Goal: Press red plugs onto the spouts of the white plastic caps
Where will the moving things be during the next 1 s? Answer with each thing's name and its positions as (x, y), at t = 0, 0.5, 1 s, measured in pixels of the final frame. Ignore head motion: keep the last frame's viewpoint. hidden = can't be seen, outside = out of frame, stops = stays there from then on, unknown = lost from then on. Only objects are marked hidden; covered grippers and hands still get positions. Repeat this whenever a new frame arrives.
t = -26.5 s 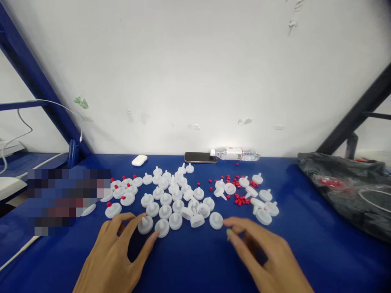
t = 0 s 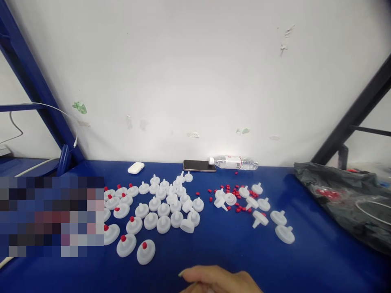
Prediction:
white cap with red plug: (146, 251) (146, 251) (110, 233)

